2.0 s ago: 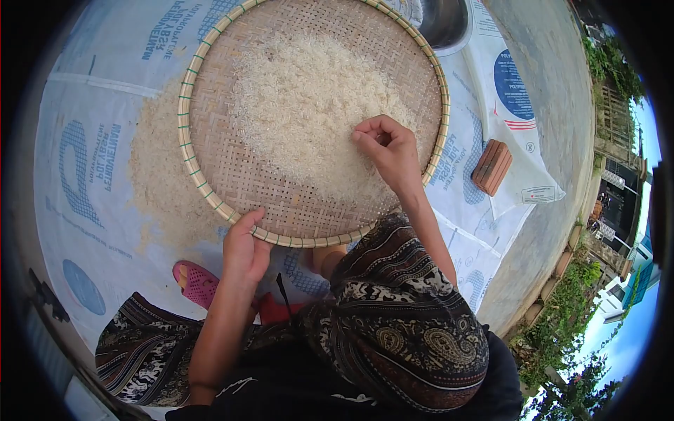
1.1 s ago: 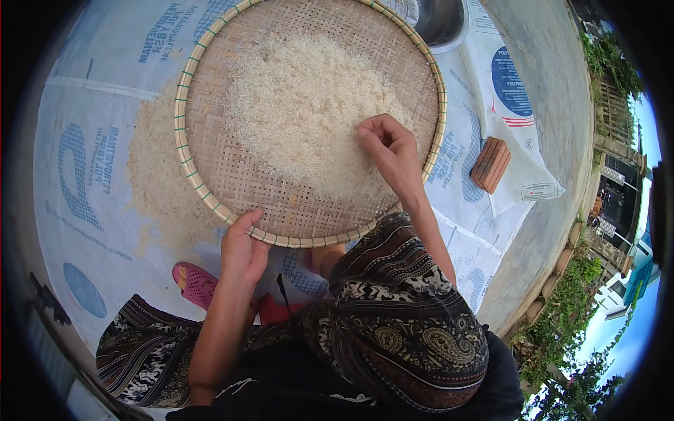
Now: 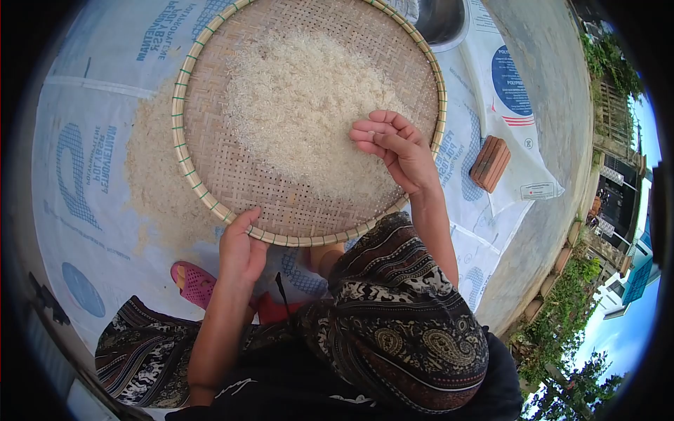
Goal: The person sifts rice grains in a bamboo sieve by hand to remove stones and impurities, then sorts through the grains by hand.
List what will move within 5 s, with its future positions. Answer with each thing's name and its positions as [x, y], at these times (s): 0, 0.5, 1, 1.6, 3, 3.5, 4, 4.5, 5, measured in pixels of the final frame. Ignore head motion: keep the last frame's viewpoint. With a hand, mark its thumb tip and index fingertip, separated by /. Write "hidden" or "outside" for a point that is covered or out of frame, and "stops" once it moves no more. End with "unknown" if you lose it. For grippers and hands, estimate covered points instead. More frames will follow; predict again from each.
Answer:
right hand: [378, 134]/[371, 116] [379, 125]/[373, 112] [384, 121]/[375, 115] [392, 119]/[370, 119] [382, 119]/[372, 114] [367, 129]/[368, 125] [387, 120]/[386, 120] [371, 134]/[374, 126] [375, 129]/[373, 129]

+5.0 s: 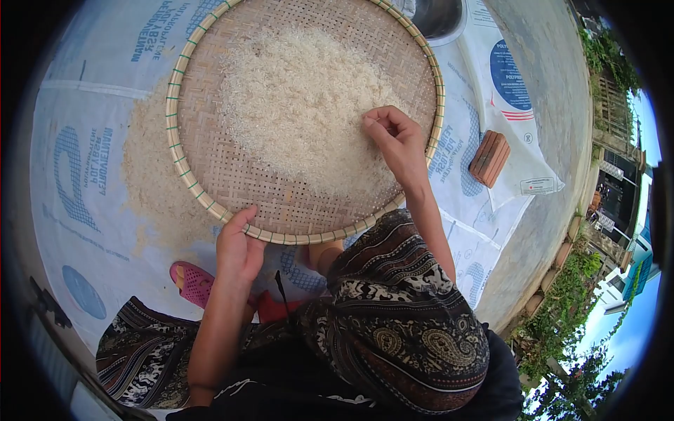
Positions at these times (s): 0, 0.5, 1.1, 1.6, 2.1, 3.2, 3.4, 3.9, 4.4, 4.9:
right hand: [372, 124]/[370, 125] [381, 129]/[379, 122] [377, 123]/[375, 124] [392, 116]/[387, 123] [377, 132]/[380, 127] [378, 138]/[379, 132] [377, 136]/[378, 132] [375, 138]/[378, 132] [374, 136]/[376, 133] [406, 112]/[397, 109]

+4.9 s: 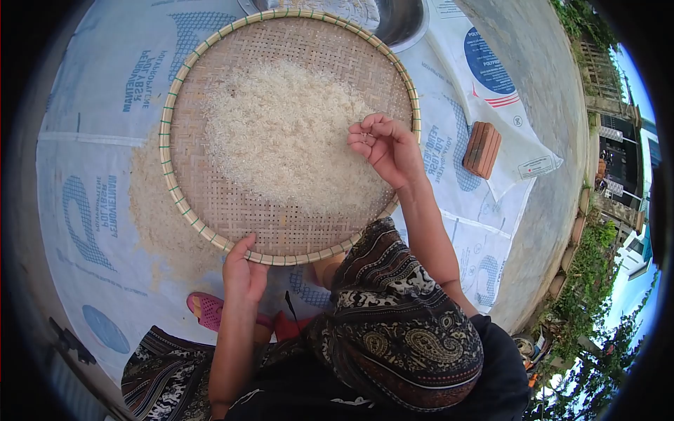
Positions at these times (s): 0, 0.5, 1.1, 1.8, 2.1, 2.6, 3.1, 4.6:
round woven bamboo sieve with rice: [291, 135] [294, 134] [288, 139] [280, 138] [275, 139] [273, 140] stops
right hand: [377, 124]/[367, 123] [416, 27]/[392, 27] [309, 79]/[306, 77] [263, 120]/[260, 116] [262, 122]/[263, 120] [235, 136]/[233, 131] [238, 119]/[236, 125] [237, 133]/[236, 130]

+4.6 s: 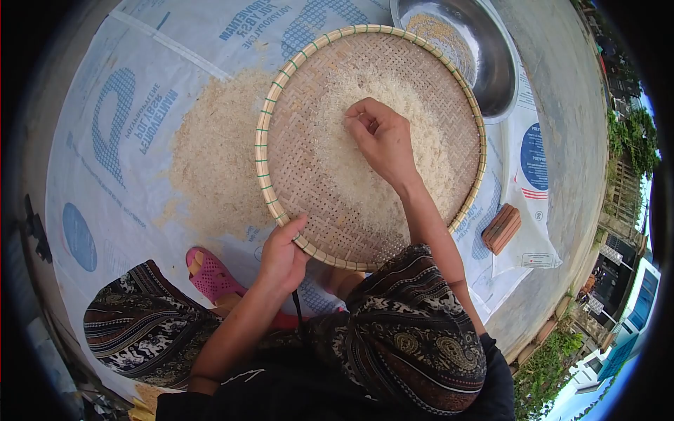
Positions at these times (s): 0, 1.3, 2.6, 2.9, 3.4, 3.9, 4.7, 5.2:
right hand: [357, 123]/[356, 121] [351, 149]/[351, 142] [343, 146]/[346, 140] [368, 143]/[360, 143] [394, 154]/[387, 154] [385, 154]/[387, 147] [428, 152]/[423, 160] [396, 155]/[397, 149]

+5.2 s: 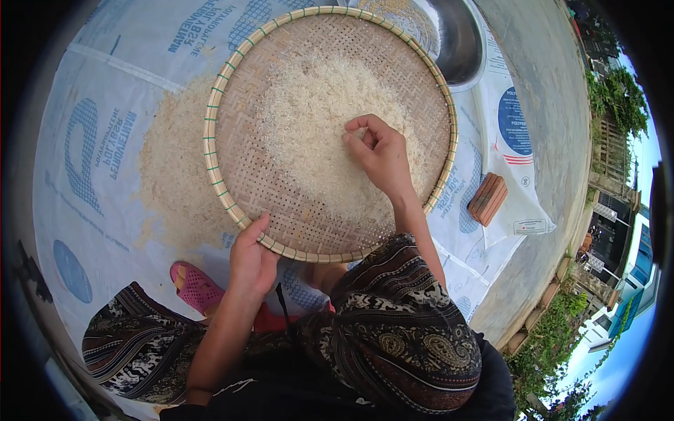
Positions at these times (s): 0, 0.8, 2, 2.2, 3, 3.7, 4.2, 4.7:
right hand: [351, 138]/[353, 132] [373, 129]/[369, 129] [383, 125]/[376, 126] [384, 121]/[376, 121] [358, 131]/[362, 128] [387, 136]/[383, 129] [372, 137]/[372, 130] [395, 131]/[387, 130]

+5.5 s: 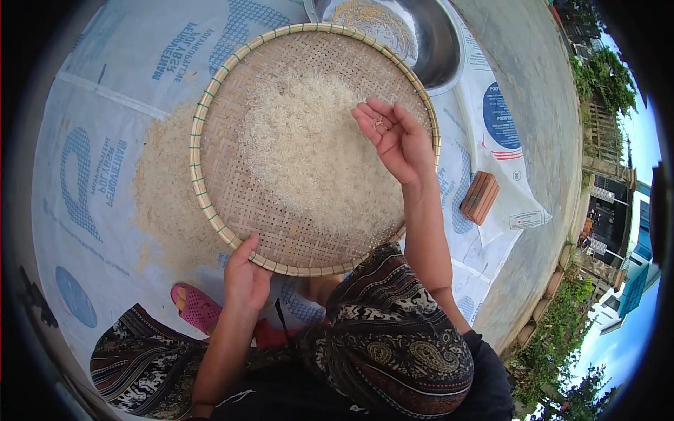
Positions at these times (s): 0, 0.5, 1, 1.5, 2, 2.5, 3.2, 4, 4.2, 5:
right hand: [401, 102]/[372, 100] [369, 102]/[366, 96] [314, 144]/[315, 137] [325, 137]/[325, 137] [313, 148]/[313, 140] [321, 143]/[315, 141] [331, 133]/[324, 127] [319, 142]/[321, 135] [317, 143]/[320, 136] [332, 134]/[328, 136]

